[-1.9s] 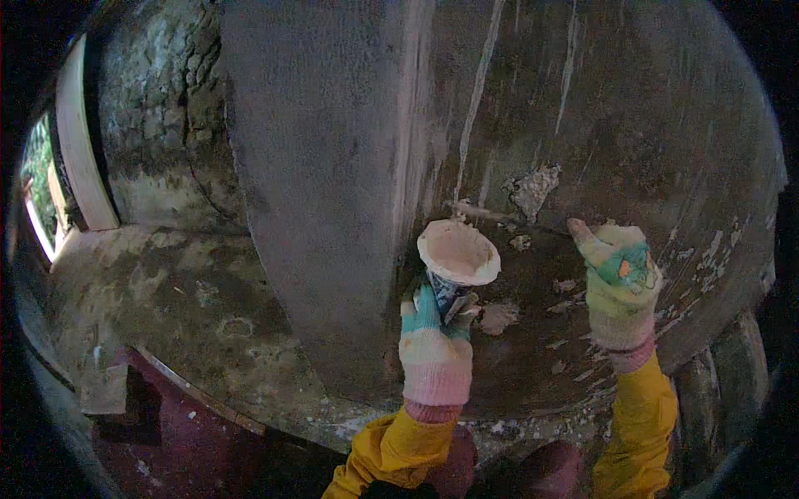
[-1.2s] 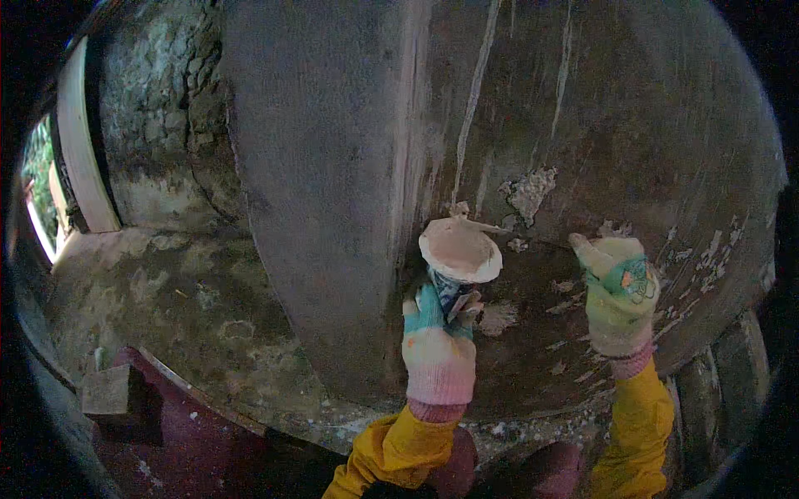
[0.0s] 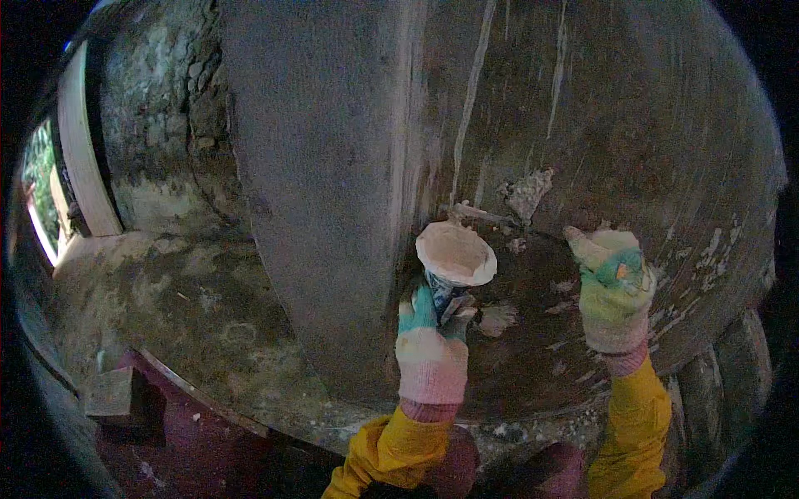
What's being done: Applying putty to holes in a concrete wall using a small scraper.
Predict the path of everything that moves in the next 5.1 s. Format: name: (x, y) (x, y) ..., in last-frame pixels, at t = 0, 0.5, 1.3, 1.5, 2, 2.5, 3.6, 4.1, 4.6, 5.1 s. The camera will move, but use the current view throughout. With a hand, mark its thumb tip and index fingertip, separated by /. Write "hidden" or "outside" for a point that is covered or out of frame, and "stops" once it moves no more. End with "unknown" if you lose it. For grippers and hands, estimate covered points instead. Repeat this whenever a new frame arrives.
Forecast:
small white putty cup: (456, 258) (456, 261) (505, 362) (525, 397) (521, 408) (523, 413) stops
left hand: (450, 301)/(431, 284) (452, 312)/(427, 289) (485, 380)/(480, 360) (497, 392)/(511, 383) (494, 396)/(515, 389) (497, 397)/(512, 391) (497, 401)/(513, 395) stops
right hand: (587, 275)/(573, 236) (594, 274)/(570, 245) (595, 273)/(572, 248) (591, 275)/(572, 246) (587, 278)/(574, 256) (582, 288)/(569, 252) (582, 276)/(569, 248) (581, 285)/(569, 247) (581, 287)/(570, 253) (582, 277)/(574, 247)

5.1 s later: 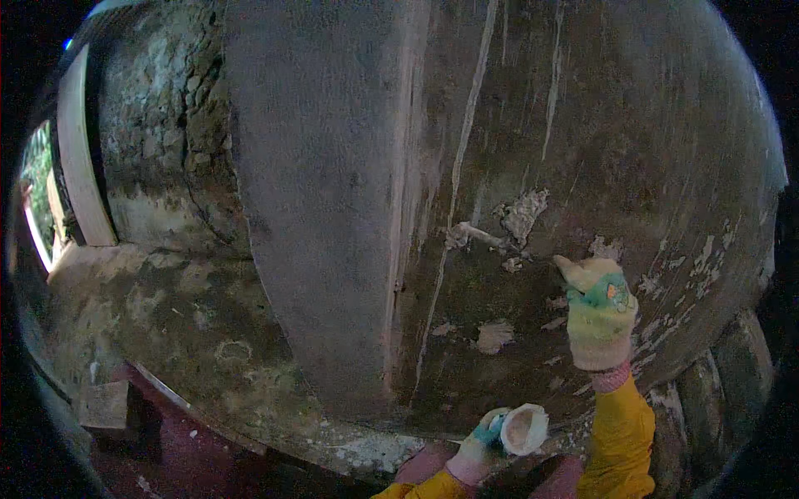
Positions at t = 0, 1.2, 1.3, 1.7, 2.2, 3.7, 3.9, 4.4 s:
right hand: (575, 291)/(567, 262) (586, 280)/(566, 254) (584, 282)/(566, 255) (589, 279)/(567, 253) (589, 268)/(565, 241) (575, 290)/(563, 266) (580, 287)/(562, 268) (572, 299)/(557, 269)

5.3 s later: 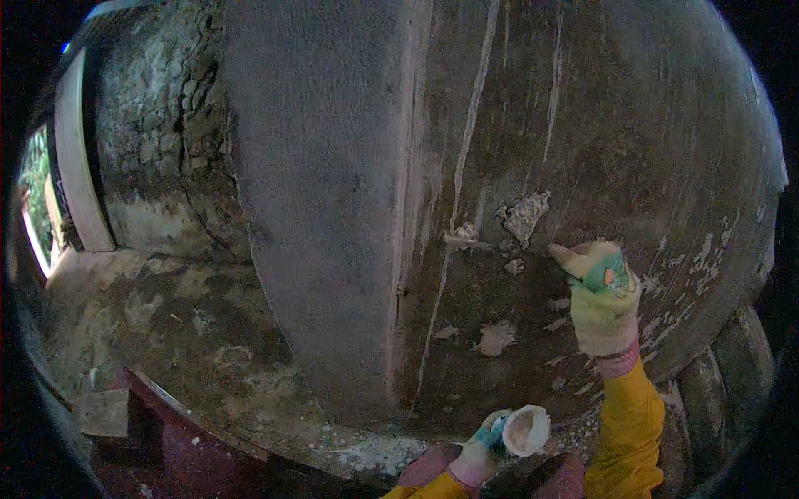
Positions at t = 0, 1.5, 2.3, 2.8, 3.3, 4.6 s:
narrow metal scraper: (522, 252) (542, 233) (534, 245) (532, 250) (533, 244) (528, 257)
right hand: (583, 273)/(559, 254) (609, 262)/(586, 238) (591, 277)/(577, 243) (591, 276)/(581, 252) (588, 279)/(574, 251) (590, 291)/(572, 269)

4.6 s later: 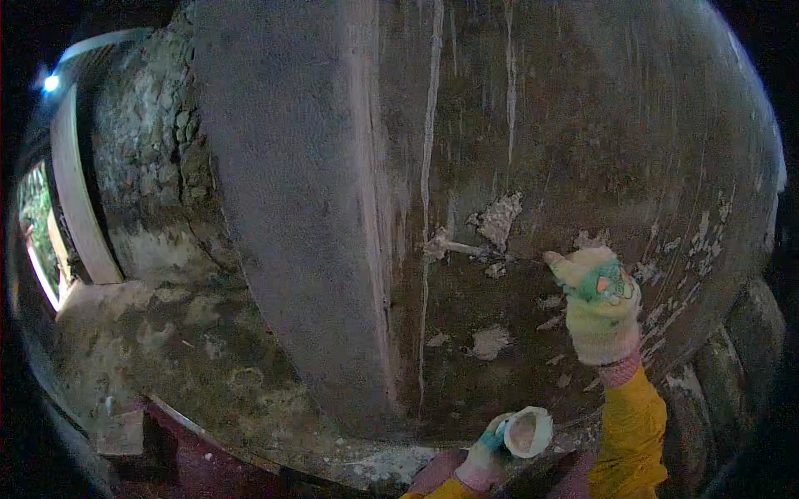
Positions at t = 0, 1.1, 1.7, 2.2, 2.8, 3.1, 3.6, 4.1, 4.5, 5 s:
small white putty cup: (528, 433) (526, 432) (524, 433) (523, 433) (521, 434) (512, 427) stops
narrow metal scraper: (514, 258) (503, 261) (495, 262) (499, 254) (538, 252) (553, 287) (539, 265) (525, 244) (534, 234) (505, 259)
right hand: (582, 286)/(560, 266) (565, 292)/(544, 263) (561, 281)/(530, 257) (564, 281)/(543, 256) (592, 283)/(580, 258) (621, 313)/(604, 296) (590, 293)/(582, 272) (584, 272)/(568, 245) (582, 276)/(572, 247) (552, 299)/(548, 284)

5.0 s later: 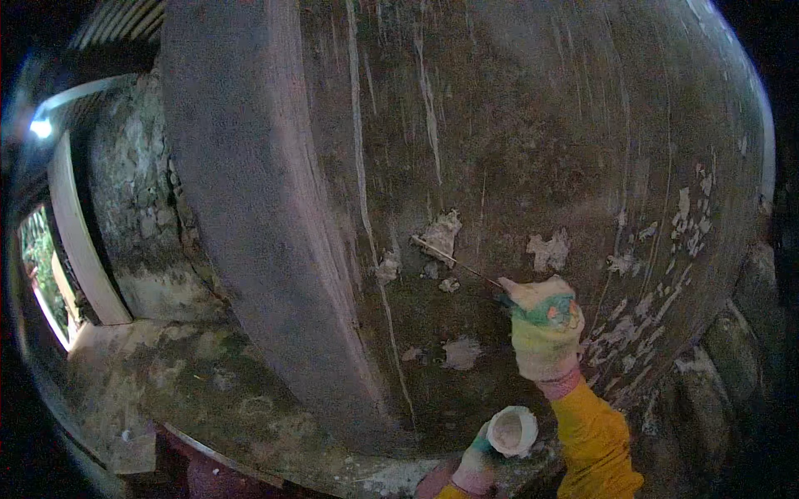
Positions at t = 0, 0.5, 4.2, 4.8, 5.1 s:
narrow metal scraper: (472, 271) (483, 269) (488, 288) (452, 294) (459, 291)
right hand: (523, 304)/(518, 289) (516, 314)/(511, 290) (505, 329)/(505, 316) (505, 325)/(493, 311) (507, 326)/(498, 310)

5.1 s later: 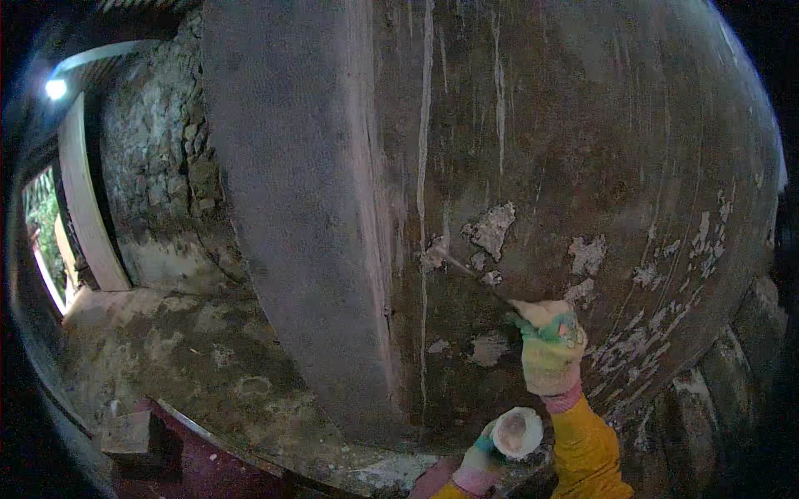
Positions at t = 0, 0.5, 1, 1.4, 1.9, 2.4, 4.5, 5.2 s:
narrow metal scraper: (487, 286) (489, 289) (491, 288) (493, 276) (498, 270) (534, 271) stops
right hand: (532, 326)/(524, 309) (537, 323)/(524, 304) (540, 323)/(535, 299) (538, 317)/(528, 292) (543, 308)/(534, 291) (551, 312)/(554, 300) (546, 321)/(552, 308) (546, 323)/(553, 310)

